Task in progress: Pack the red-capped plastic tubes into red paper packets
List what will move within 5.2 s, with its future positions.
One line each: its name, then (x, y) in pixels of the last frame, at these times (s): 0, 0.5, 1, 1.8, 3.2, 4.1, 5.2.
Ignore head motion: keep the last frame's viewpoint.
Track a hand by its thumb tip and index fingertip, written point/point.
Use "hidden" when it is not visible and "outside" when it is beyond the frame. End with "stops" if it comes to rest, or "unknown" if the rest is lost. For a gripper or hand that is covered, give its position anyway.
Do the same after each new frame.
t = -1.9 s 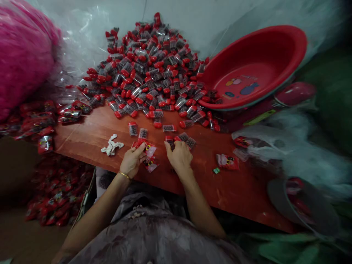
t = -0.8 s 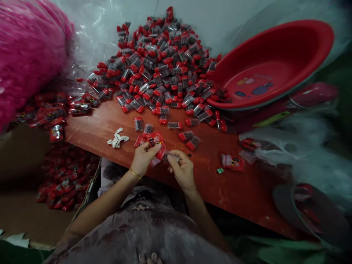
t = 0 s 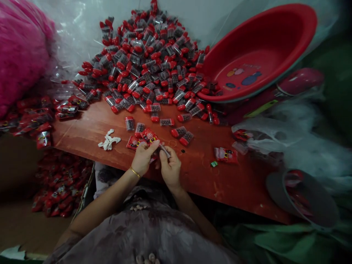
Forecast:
red printed packet: (151, 137) (155, 135) (154, 140) (69, 121) stops
red printed packet: hidden hidden hidden hidden (151, 138) (168, 136) (170, 142)
red-capped plastic tube: (186, 139) (186, 139) (186, 139) (186, 139) (186, 139) (186, 139) (179, 159)
left hand: (161, 141)/(160, 147) (164, 138)/(166, 144) (163, 143)/(161, 153) (140, 130)/(138, 126) (151, 142)/(146, 143) (170, 140)/(168, 137) (171, 136)/(164, 143)
right hand: (162, 152)/(160, 151) (165, 152)/(160, 154) (160, 150)/(161, 156) (141, 148)/(139, 141) (158, 138)/(156, 144) (169, 138)/(165, 143) (182, 161)/(176, 162)

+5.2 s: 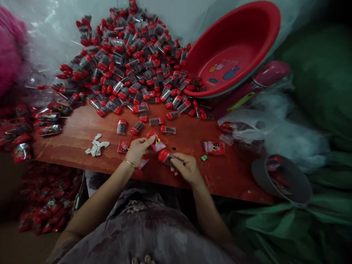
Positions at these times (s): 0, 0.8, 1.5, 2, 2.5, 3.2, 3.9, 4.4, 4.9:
red printed packet: (156, 142) (153, 139) (147, 137) (148, 137) (135, 139) (83, 131) stops
red-capped plastic tube: (168, 158) (164, 154) (156, 151) (156, 148) hidden hidden hidden hidden hidden
red printed packet: hidden hidden hidden hidden hidden (141, 143) (145, 137) (151, 129) (156, 125)
left hand: (157, 136)/(153, 143) (158, 145)/(154, 151) unknown
right hand: (170, 159)/(166, 161) (166, 152)/(162, 157) (159, 149)/(156, 155) (156, 150)/(154, 154) (143, 145)/(149, 148) (145, 140)/(144, 139) (149, 137)/(150, 147) (158, 131)/(156, 141) (159, 129)/(155, 136)

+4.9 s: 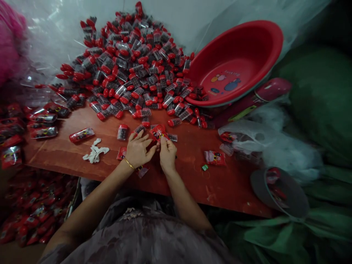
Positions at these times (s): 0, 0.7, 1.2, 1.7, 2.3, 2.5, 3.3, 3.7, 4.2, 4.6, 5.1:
red printed packet: (158, 133) (143, 139) (149, 146) (148, 146) (147, 146) (148, 145) (144, 143) (140, 141) (133, 140) (132, 151) (95, 149)
red-capped plastic tube: (172, 138) (170, 137) (169, 157) (162, 160) (158, 158) (158, 158) (153, 156) (150, 154) (146, 151) hidden hidden
left hand: (153, 147)/(154, 140) (147, 138)/(142, 145) (150, 142)/(148, 147) unknown
right hand: (162, 137)/(157, 143) (167, 140)/(167, 133) (177, 157)/(171, 155) (169, 161)/(163, 160) (165, 159)/(160, 157) (164, 158)/(157, 159) (158, 154)/(153, 155) (155, 157)/(154, 157) (148, 158)/(146, 158) (145, 155)/(149, 158) (146, 138)/(148, 133)

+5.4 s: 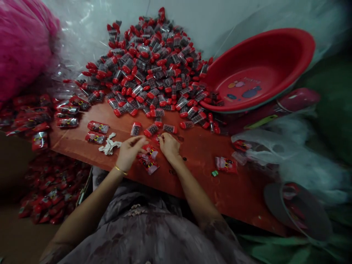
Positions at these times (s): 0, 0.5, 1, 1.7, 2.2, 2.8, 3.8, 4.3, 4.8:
red-capped plastic tube: (170, 128) (170, 128) (170, 128) (171, 140) (173, 143) (164, 154) (164, 148) (170, 152) (169, 150)
red printed packet: (156, 140) (166, 147) (159, 143) (153, 142) (149, 141) (154, 146) (156, 136) stops
left hand: (145, 137)/(144, 136) (165, 151)/(162, 152) (162, 143)/(160, 145) (152, 134)/(149, 141) (148, 134)/(144, 140) (156, 139)/(154, 142) (161, 142)/(154, 147) (167, 148)/(162, 148) (171, 152)/(168, 152)
right hand: (160, 137)/(160, 139) (169, 147)/(166, 142) (162, 144)/(159, 148) (168, 144)/(167, 144) (169, 145)/(172, 144) (167, 151)/(166, 152) (169, 147)/(166, 148) (166, 150)/(166, 147) (169, 151)/(169, 151)

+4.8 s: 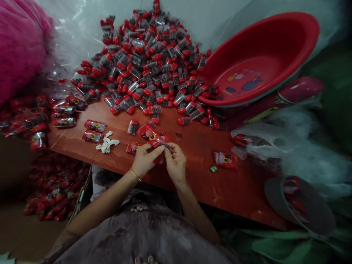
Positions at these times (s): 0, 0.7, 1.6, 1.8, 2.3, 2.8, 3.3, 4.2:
red-capped plastic tube: (164, 146) (162, 146) (171, 150) (168, 148) (172, 150) (172, 150) (173, 150) (169, 151)
red printed packet: (150, 134) (151, 132) (156, 133) (155, 134) (162, 134) (164, 136) (166, 136) (159, 135)
left hand: (165, 148)/(164, 148) (161, 139)/(165, 139) (172, 143)/(174, 145) (173, 143)/(173, 143) (180, 144)/(179, 152) (175, 143)/(175, 146) (174, 141)/(174, 142) (159, 126)/(157, 136)
right hand: (164, 148)/(165, 148) (163, 150)/(162, 150) (167, 151)/(167, 149) (167, 150)/(165, 150) (171, 151)/(169, 150) (171, 151)/(169, 152) (175, 153)/(173, 153) (174, 155)/(173, 155)

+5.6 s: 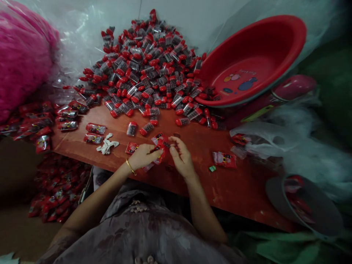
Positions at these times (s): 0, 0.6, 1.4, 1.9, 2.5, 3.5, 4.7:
red-capped plastic tube: (167, 144) (165, 145) (164, 143) (163, 145) (162, 159) (164, 156) (169, 160)
red printed packet: (159, 153) (148, 155) (141, 148) (142, 146) (146, 151) (148, 145) (150, 148)
left hand: (165, 152)/(157, 160) (148, 153)/(145, 155) (139, 144)/(137, 148) (140, 141)/(138, 147) (146, 145)/(145, 151) (156, 153)/(156, 151) (150, 141)/(149, 145)
right hand: (170, 148)/(168, 138) (161, 153)/(156, 154) (159, 144)/(169, 147) (168, 146)/(170, 146) (166, 156)/(163, 156) (166, 158)/(164, 152) (170, 162)/(167, 155)

